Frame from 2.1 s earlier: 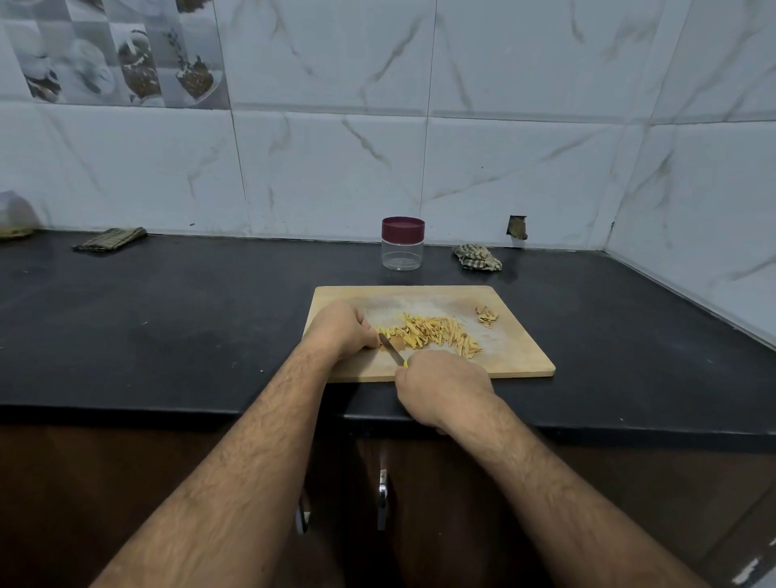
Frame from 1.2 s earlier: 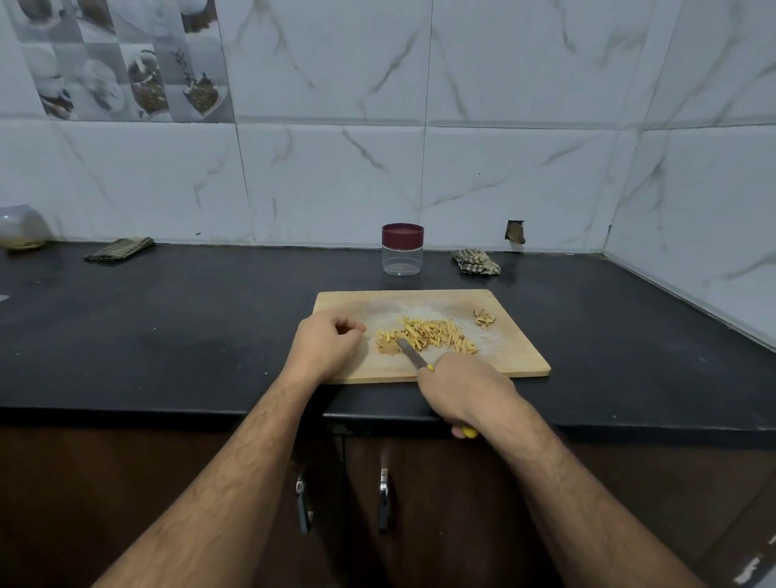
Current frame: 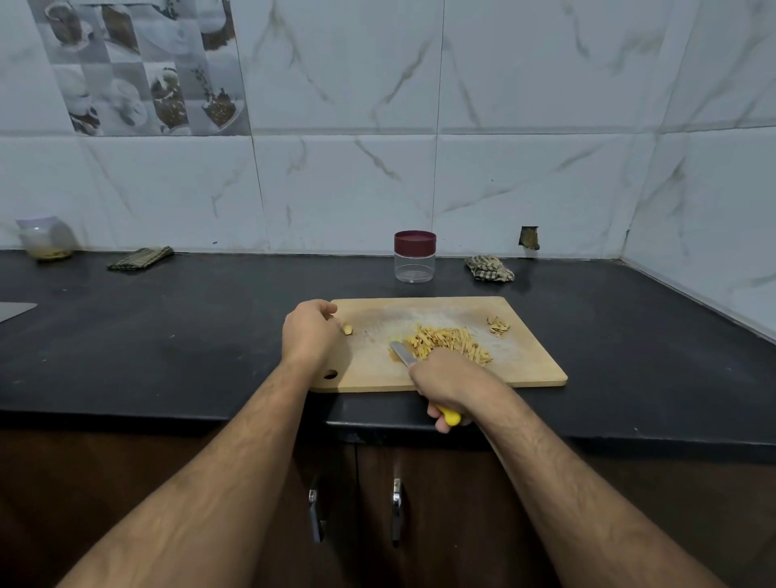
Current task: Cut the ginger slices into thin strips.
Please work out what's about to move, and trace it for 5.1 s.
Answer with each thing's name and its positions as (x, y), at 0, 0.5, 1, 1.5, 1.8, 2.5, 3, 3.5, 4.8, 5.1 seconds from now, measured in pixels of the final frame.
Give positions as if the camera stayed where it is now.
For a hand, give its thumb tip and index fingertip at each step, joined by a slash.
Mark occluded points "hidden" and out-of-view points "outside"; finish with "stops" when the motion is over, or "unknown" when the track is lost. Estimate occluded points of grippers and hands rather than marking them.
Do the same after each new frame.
yellow-handled knife: (412, 363) (414, 361) (433, 380) (408, 355) (415, 356) (422, 364) (411, 362) (404, 359) stops
ginger slice: (348, 329) (356, 335) (365, 341) (374, 348) (374, 346) (394, 353) stops
left hand: (328, 316)/(330, 304) (351, 325)/(350, 322) (352, 320)/(356, 319) (369, 335)/(371, 337) (371, 333)/(373, 336) (387, 341)/(388, 340) (390, 349)/(394, 348) (389, 349)/(394, 347) (387, 349)/(395, 355) (389, 347)/(396, 347)
right hand: (425, 374)/(423, 383) (424, 370)/(424, 386) (441, 377)/(443, 387) (424, 362)/(426, 371) (427, 361)/(433, 373) (429, 373)/(434, 380) (421, 373)/(425, 383) (417, 387)/(414, 383) (419, 389)/(417, 390) (414, 387)/(413, 392)

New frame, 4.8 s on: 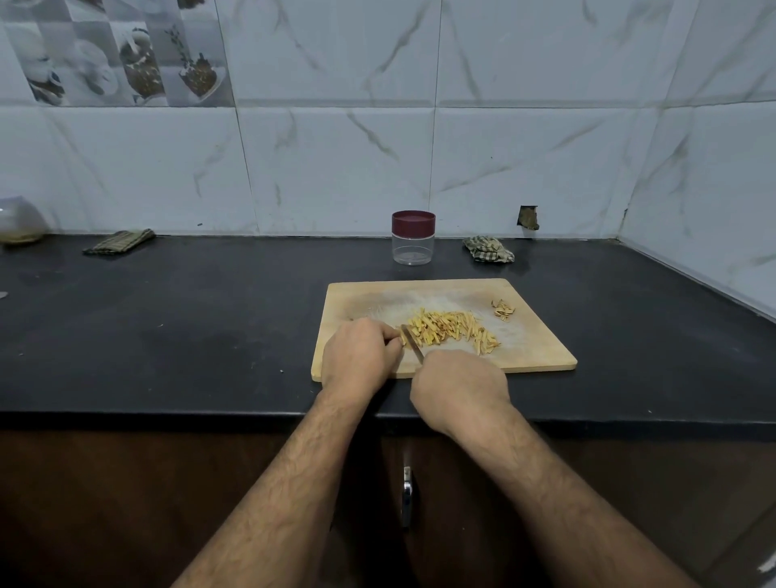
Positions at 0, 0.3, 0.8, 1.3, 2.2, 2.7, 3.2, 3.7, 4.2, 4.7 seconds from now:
yellow-handled knife: (417, 350) (413, 352) (424, 367) (414, 353) (420, 356) (407, 348) (420, 358) (408, 350) (425, 358) (425, 350)
right hand: (430, 376)/(427, 377) (425, 375)/(423, 379) (431, 384)/(433, 395) (424, 370)/(425, 377) (427, 373)/(428, 380) (422, 376)/(419, 373) (429, 377)/(429, 379) (424, 372)/(419, 371) (434, 373)/(434, 378) (431, 363)/(429, 366)

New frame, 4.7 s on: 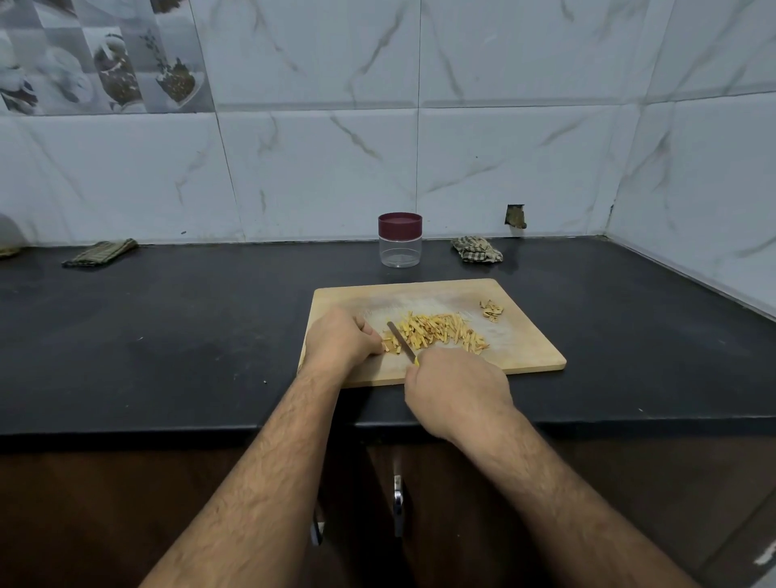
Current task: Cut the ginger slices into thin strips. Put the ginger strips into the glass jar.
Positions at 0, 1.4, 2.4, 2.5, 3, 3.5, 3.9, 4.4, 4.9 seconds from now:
yellow-handled knife: (411, 355) (413, 370) (422, 383) (427, 384) (450, 333) (514, 327) (542, 319) (527, 322) hidden
left hand: (377, 344)/(377, 344) (357, 333)/(362, 347) (354, 327)/(364, 329) (354, 328)/(364, 331) (365, 332)/(374, 335) (386, 324)/(390, 328) (381, 332)/(383, 333) (381, 333)/(384, 335) (379, 288)/(379, 289)
right hand: (418, 369)/(417, 372) (419, 377)/(422, 388) (443, 387)/(445, 413) (446, 388)/(452, 415) (455, 338)/(462, 348) (515, 343)/(523, 352) (554, 333)/(552, 334) (535, 332)/(537, 331) (470, 272)/(482, 274)

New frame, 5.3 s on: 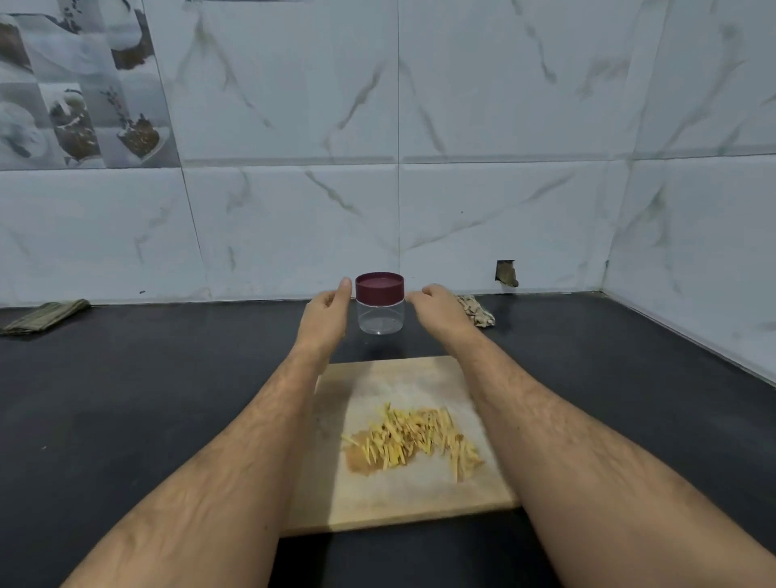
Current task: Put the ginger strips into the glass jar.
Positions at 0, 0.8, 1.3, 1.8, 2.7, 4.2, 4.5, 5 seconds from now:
clear glass jar: (381, 314) (374, 303) (316, 371) (342, 368) (330, 378) (353, 367) (356, 371) (359, 376)
maroon jar lid: (380, 287) (370, 273) (323, 324) (332, 326) (313, 331) (286, 383) (288, 389) (273, 391)
left hand: (346, 277)/(348, 306) (366, 268)/(362, 274) (342, 334)/(317, 277) (321, 338)/(262, 286) (339, 347)/(307, 281) (271, 361)/(261, 380) (272, 370)/(257, 393) (356, 368)/(297, 327)
right hand: (409, 295)/(417, 302) (355, 310)/(395, 282) (283, 380)/(343, 319) (295, 386)/(411, 307) (293, 403)/(376, 305) (327, 395)/(387, 341) (330, 366)/(408, 318) (361, 415)/(421, 409)

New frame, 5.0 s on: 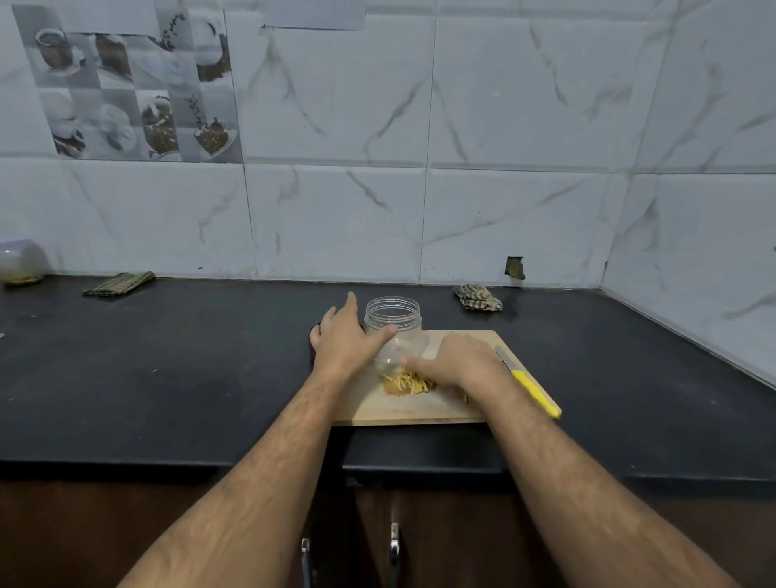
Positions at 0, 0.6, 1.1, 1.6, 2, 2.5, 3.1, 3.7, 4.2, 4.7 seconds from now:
bunch of ginger strips: (410, 381) (422, 363) (443, 331) (396, 287) (387, 348) stops
left hand: (393, 324)/(346, 293) (408, 326)/(381, 312) (406, 329)/(384, 315) (406, 330)/(384, 315) (407, 330)/(383, 319) (403, 328)/(380, 315) (396, 325)/(366, 322) (397, 325)/(368, 323) stops
right hand: (397, 357)/(441, 362) (426, 368)/(428, 363) (445, 342)/(443, 336) (395, 300)/(400, 296) (387, 301)/(394, 298) (402, 300)/(401, 296) (427, 358)/(418, 371) (394, 366)/(405, 379) (385, 374)/(386, 384) (403, 368)/(412, 381)

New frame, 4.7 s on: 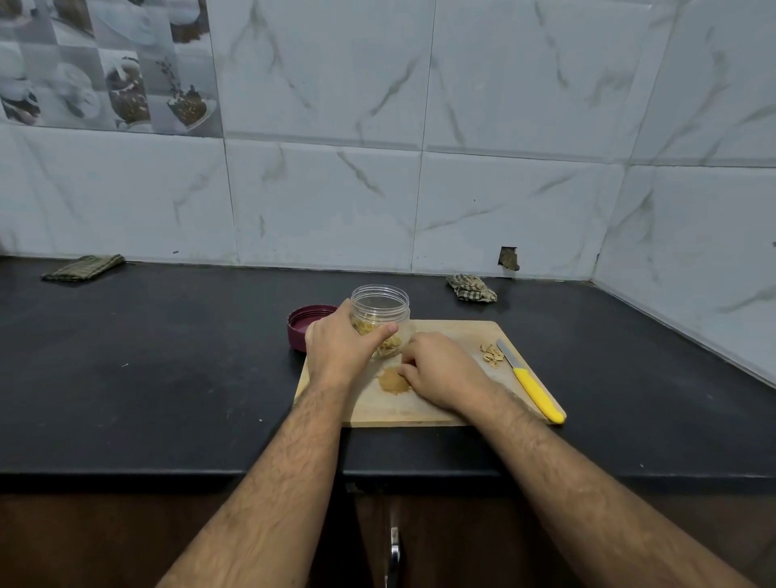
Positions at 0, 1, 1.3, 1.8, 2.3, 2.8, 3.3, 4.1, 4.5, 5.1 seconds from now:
bunch of ginger strips: (455, 381) (455, 381) (441, 381) (436, 376) (426, 375) (432, 378) (440, 304) (395, 340) stops
left hand: (396, 318)/(370, 313) (399, 320)/(372, 307) (399, 321)/(372, 307) (398, 321)/(373, 307) (401, 322)/(376, 309) (402, 322)/(377, 312) (409, 325)/(384, 304) (406, 321)/(381, 305) (402, 320)/(379, 302) (398, 317)/(368, 306)
right hand: (401, 362)/(411, 376) (465, 351)/(450, 360) (453, 411)/(484, 393) (434, 356)/(448, 350) (422, 377)/(430, 366) (438, 372)/(435, 366) (446, 307)/(444, 307) (395, 291)/(389, 291) (403, 287)/(393, 284) (444, 334)/(436, 341)

